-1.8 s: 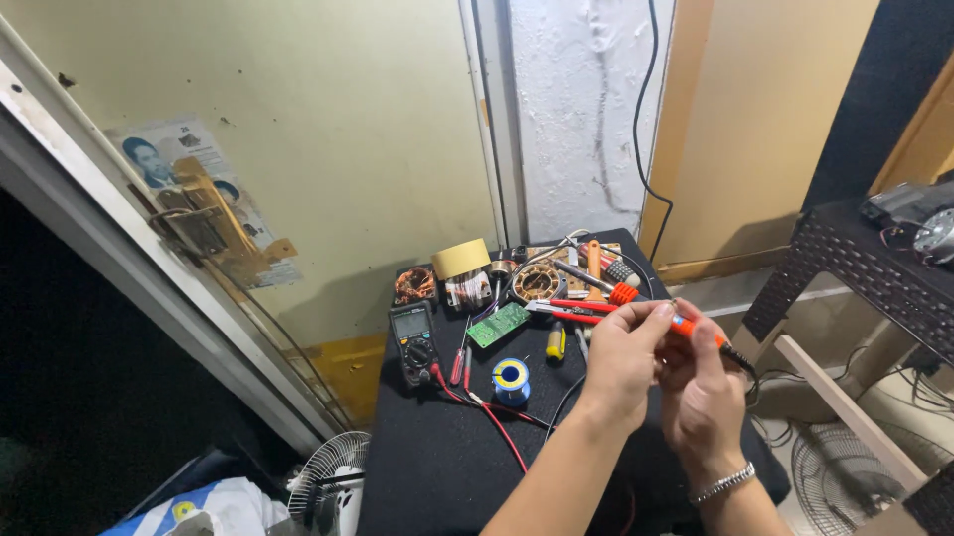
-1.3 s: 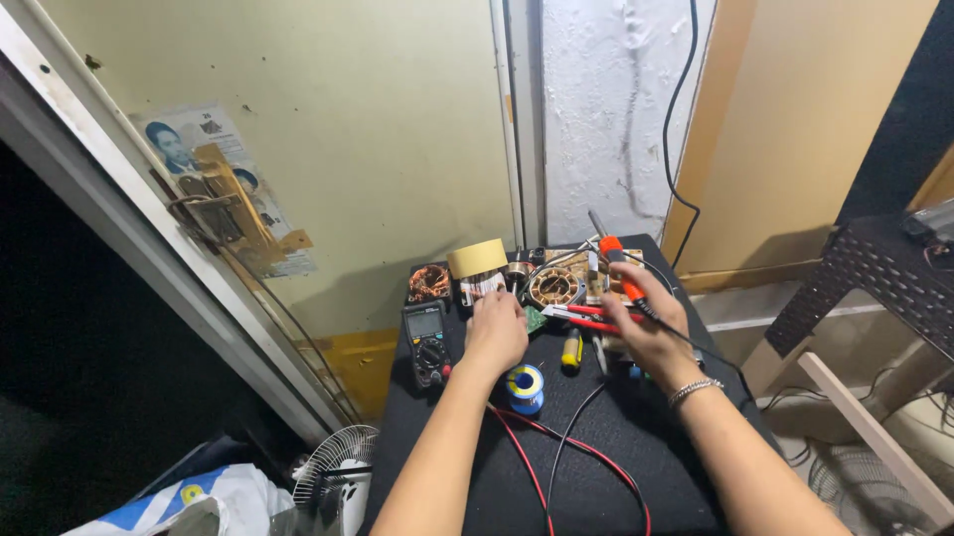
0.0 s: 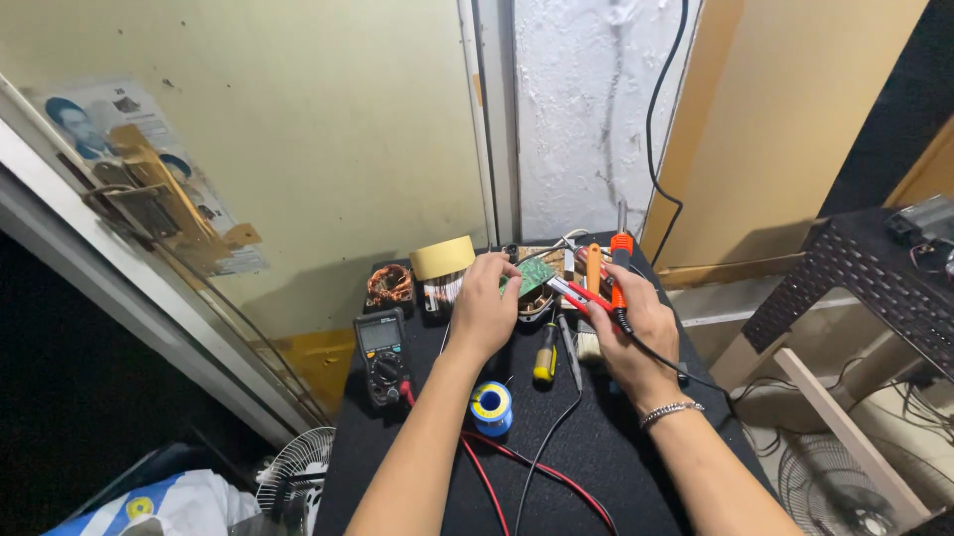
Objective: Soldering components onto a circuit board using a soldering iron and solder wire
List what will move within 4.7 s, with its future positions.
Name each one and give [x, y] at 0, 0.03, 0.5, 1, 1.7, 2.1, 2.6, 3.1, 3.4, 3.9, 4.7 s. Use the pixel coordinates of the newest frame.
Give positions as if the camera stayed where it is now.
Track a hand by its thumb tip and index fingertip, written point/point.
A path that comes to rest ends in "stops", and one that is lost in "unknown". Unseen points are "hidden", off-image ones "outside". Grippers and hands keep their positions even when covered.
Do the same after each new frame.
orange soldering iron: [620, 268] [618, 269] [658, 267] [673, 276] [645, 284] stops
red utility knife: [587, 298] [586, 299] [606, 310] stops
left hand: [516, 279]/[515, 278] [515, 279]/[514, 278] [537, 273]/[534, 270] [532, 269]/[530, 270] [538, 276]/[536, 274] stops
right hand: [586, 303]/[601, 268] [589, 300]/[603, 269] [670, 266]/[673, 254] [697, 268]/[683, 270] [656, 277]/[652, 270] [654, 279]/[648, 270] [656, 280]/[650, 272] stops

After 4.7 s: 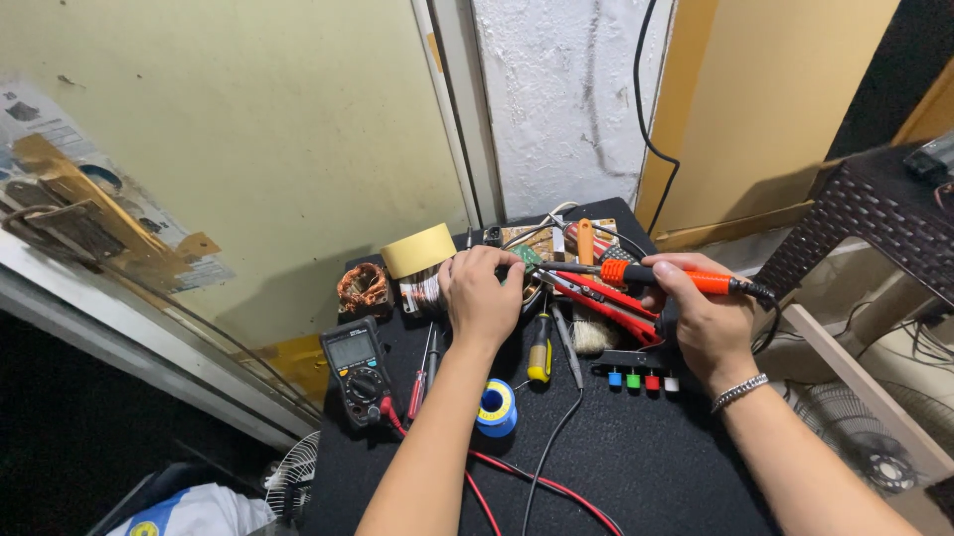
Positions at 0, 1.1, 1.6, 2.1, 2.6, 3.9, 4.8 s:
orange soldering iron: [639, 274] [640, 274] [636, 279] [636, 281] [616, 261] [657, 274] [650, 275]
red utility knife: [599, 302] [599, 302] [599, 302] [599, 302] [575, 293] [590, 307] [590, 307]
right hand: [651, 266]/[645, 261] [650, 266]/[645, 264] [644, 272]/[640, 272] [649, 270]/[644, 269] [596, 281]/[591, 250] [675, 261]/[657, 261] [662, 266]/[646, 259]

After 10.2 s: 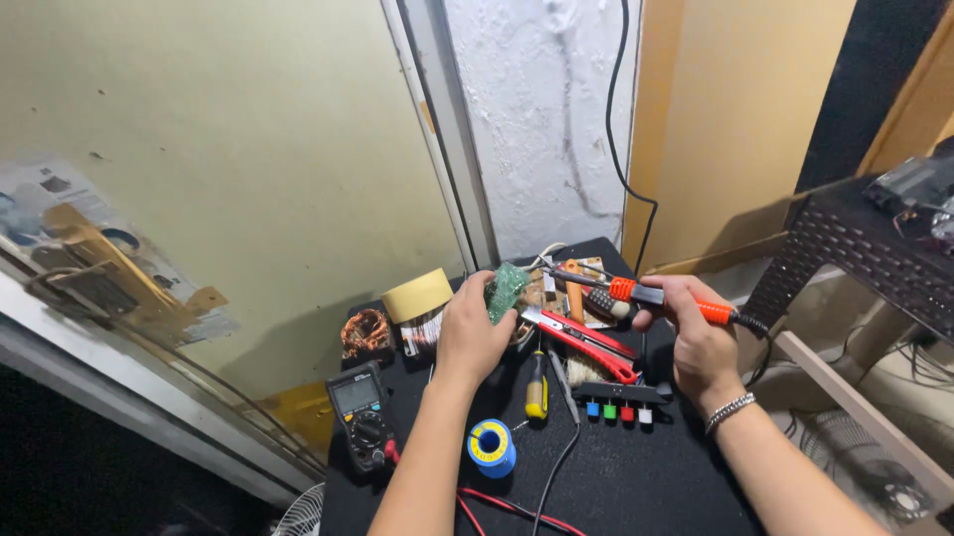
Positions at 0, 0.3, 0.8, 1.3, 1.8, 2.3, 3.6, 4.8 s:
orange soldering iron: [648, 296] [600, 278] [547, 278] [556, 285] [559, 284] [567, 281] [546, 285] [796, 261]
green circuit board: [505, 290] [481, 294] [500, 313] [516, 307] [522, 307] [531, 310] [505, 306] [469, 310]
left hand: [510, 316]/[493, 278] [519, 302]/[466, 273] [507, 323]/[485, 304] [527, 331]/[507, 324] [532, 335]/[508, 294] [542, 337]/[517, 296] [529, 329]/[484, 290] [463, 310]/[449, 309]
right hand: [667, 281]/[644, 275] [597, 295]/[586, 269] [534, 315]/[539, 267] [534, 312]/[545, 275] [541, 303]/[551, 271] [551, 303]/[562, 268] [530, 304]/[536, 269] [837, 252]/[822, 259]

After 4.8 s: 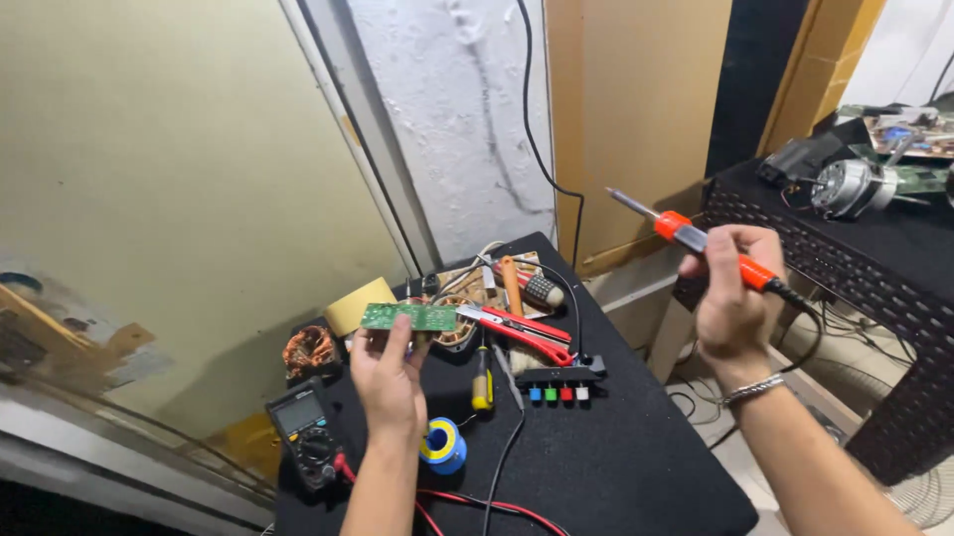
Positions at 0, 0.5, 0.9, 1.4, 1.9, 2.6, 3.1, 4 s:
orange soldering iron: [693, 240] [702, 373] [646, 387] [621, 387] [602, 394] hidden hidden hidden
green circuit board: [408, 317] [423, 318] [421, 321] [348, 342] [361, 339] [428, 324] [407, 324] [410, 312]
left hand: [402, 318]/[388, 319] [422, 323]/[404, 305] [424, 326]/[400, 299] [332, 350]/[342, 342] [354, 358]/[335, 330] [427, 333]/[409, 313] [403, 330]/[402, 313] [390, 346]/[407, 308]
right hand: [724, 228]/[715, 235] [726, 370]/[711, 375] [680, 385]/[655, 387] [649, 384]/[627, 389] [626, 393]/[606, 414] [668, 278]/[659, 278] [424, 333]/[404, 300] [421, 324]/[418, 317]

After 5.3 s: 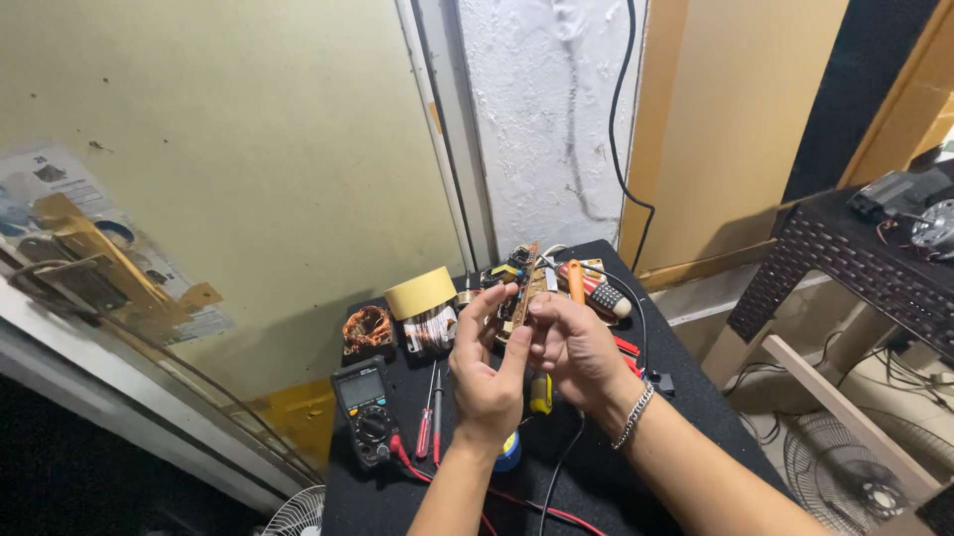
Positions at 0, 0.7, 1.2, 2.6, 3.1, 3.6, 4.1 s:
green circuit board: [520, 295] [525, 293] [522, 293] [517, 285] [521, 285] [488, 317] [470, 326]
left hand: [523, 329]/[501, 290] [521, 329]/[497, 292] [522, 329]/[498, 291] [509, 325]/[488, 283] [512, 325]/[496, 288] [443, 313]/[458, 311] [429, 315]/[441, 318]
right hand: [532, 307]/[543, 314] [530, 305]/[539, 314] [529, 307]/[537, 312] [516, 319]/[520, 303] [517, 317]/[520, 305] [749, 259]/[732, 245] [736, 450]/[702, 461]

